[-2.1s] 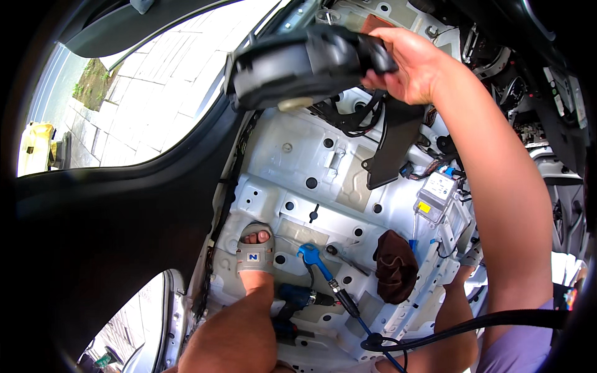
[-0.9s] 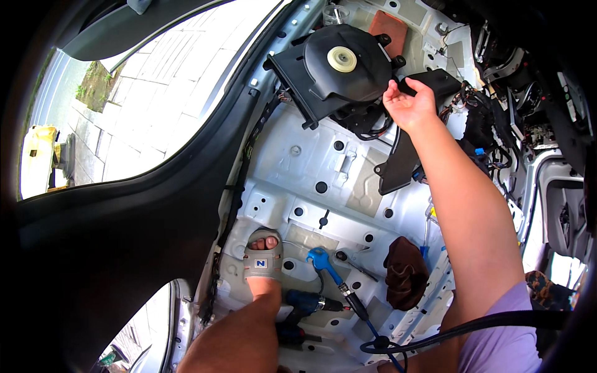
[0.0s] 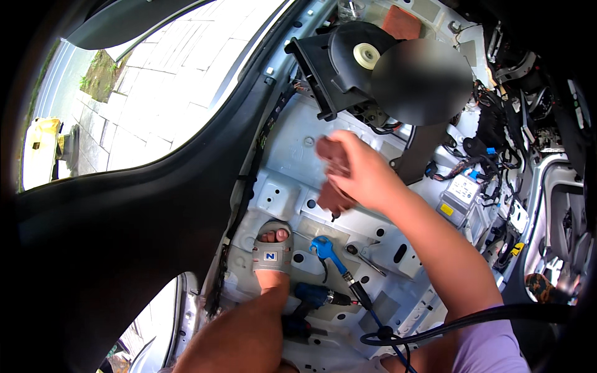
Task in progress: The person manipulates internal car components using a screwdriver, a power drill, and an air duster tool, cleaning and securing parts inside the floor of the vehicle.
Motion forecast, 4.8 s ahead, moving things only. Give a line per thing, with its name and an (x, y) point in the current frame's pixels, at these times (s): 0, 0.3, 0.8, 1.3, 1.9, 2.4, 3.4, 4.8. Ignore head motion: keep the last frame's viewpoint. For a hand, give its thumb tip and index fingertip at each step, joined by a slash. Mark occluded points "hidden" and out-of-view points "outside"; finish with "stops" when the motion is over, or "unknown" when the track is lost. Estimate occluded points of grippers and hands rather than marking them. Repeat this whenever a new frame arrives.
brown cloth: (334, 175) (308, 145) (306, 150) (301, 150) (318, 142) (335, 152) stops
blue air blow gun: (327, 252) (327, 252) (327, 252) (327, 252) (327, 252) (330, 254) (279, 262) (303, 257)
left hand: (268, 272)/(266, 259) (282, 253)/(281, 241) (283, 247)/(281, 237) (285, 245)/(283, 238) (286, 246)/(284, 235) (229, 283)/(232, 278) (277, 259)/(276, 242) (274, 259)/(286, 248)
right hand: (333, 175)/(334, 140) (287, 164)/(275, 147) (312, 170)/(291, 159) (298, 172)/(282, 163) (330, 167)/(313, 157) (339, 280)/(345, 272) (298, 296)/(289, 263) (306, 289)/(312, 259)

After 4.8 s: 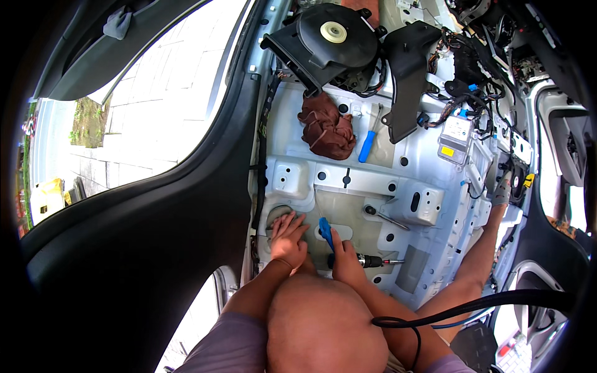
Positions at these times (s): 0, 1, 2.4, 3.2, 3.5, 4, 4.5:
blue air blow gun: (326, 233) (330, 235) (355, 229) (334, 206) (342, 200) (331, 201) (335, 214)
right hand: (336, 260)/(334, 230) (339, 266)/(338, 233) (349, 247)/(350, 233) (332, 216)/(332, 217) (343, 212)/(345, 210) (327, 212)/(326, 209) (326, 230)/(333, 219)

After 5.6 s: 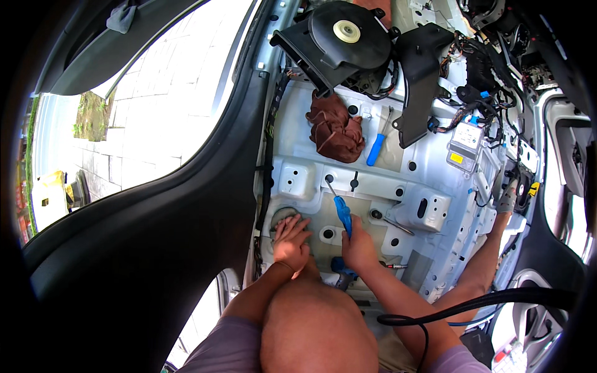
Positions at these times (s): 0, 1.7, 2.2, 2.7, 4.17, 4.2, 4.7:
brown cloth: (335, 129) (335, 129) (335, 129) (335, 129) (317, 112) (312, 111) (308, 130)
blue air blow gun: (343, 214) (401, 225) (414, 243) (410, 248) (353, 218) stops
right hand: (345, 233)/(350, 218) (388, 235)/(388, 234) (403, 257)/(420, 241) (394, 261)/(414, 245) (320, 130)/(318, 99) (316, 126)/(315, 96) (329, 140)/(310, 134)

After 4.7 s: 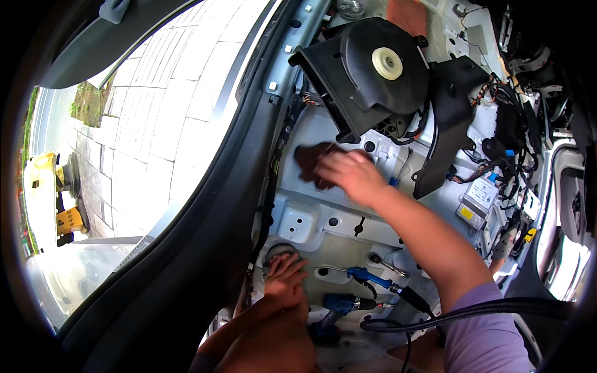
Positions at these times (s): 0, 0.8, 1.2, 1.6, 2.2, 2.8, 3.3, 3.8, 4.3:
brown cloth: (319, 162) (347, 173) (340, 174) (342, 170) (341, 170) (348, 180) (367, 238) stops
blue air blow gun: (368, 277) (368, 277) (368, 277) (368, 277) (368, 277) (368, 277) (353, 279) (384, 220) (376, 168)
right hand: (339, 176)/(320, 166) (353, 192)/(339, 153) (347, 190)/(325, 169) (346, 185)/(328, 159) (353, 180)/(327, 155) (354, 194)/(337, 169) (360, 298)/(363, 285) (392, 258)/(382, 242) (389, 170)/(379, 169)

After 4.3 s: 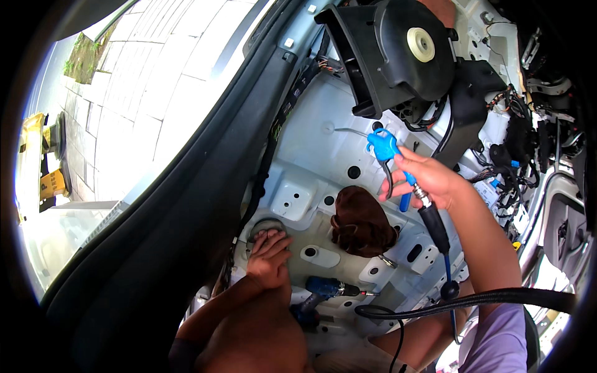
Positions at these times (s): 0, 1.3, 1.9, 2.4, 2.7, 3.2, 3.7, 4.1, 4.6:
blue air blow gun: (386, 149) (376, 135) (379, 140) (374, 142) (379, 195) (396, 253) (461, 322) (425, 336) (385, 344)
left hand: (282, 263)/(288, 256) (282, 263)/(289, 255) (281, 263)/(289, 255) (282, 262)/(289, 255) (282, 262)/(289, 256) (276, 252)/(284, 246) (223, 295)/(229, 291) (207, 322)/(214, 318) (215, 319)/(220, 315)
right hand: (396, 154)/(383, 152) (384, 147)/(379, 152) (384, 155)/(382, 159) (380, 160)/(378, 164) (385, 216)/(384, 200) (384, 274)/(394, 258) (454, 341)/(457, 329) (422, 350)/(424, 341) (389, 356)/(386, 350)

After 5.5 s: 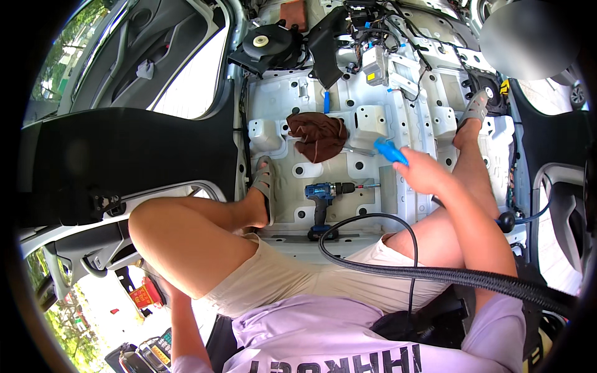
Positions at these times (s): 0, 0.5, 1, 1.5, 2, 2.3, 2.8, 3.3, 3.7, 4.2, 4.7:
blue air blow gun: (391, 152) (387, 168) (402, 178) (401, 168) (400, 169) (396, 169) (389, 169) (390, 168) (394, 166) (392, 168) (399, 196)
left hand: (171, 262)/(174, 256) (283, 215)/(292, 204) (322, 226)/(321, 223) (354, 228)/(357, 217) (360, 226)/(361, 222) (364, 223)/(364, 221) (359, 226)/(360, 222) (356, 225)/(358, 222) (358, 223)/(360, 221) (334, 223)/(341, 219) (313, 200)/(315, 197)
right hand: (393, 167)/(399, 165) (394, 181)/(396, 175) (410, 190)/(412, 185) (416, 178)/(417, 173) (414, 179)/(417, 177) (410, 180)/(415, 176) (402, 180)/(406, 176) (404, 181)/(407, 177) (407, 181)/(410, 177) (414, 184)/(410, 182) (411, 206)/(410, 204)

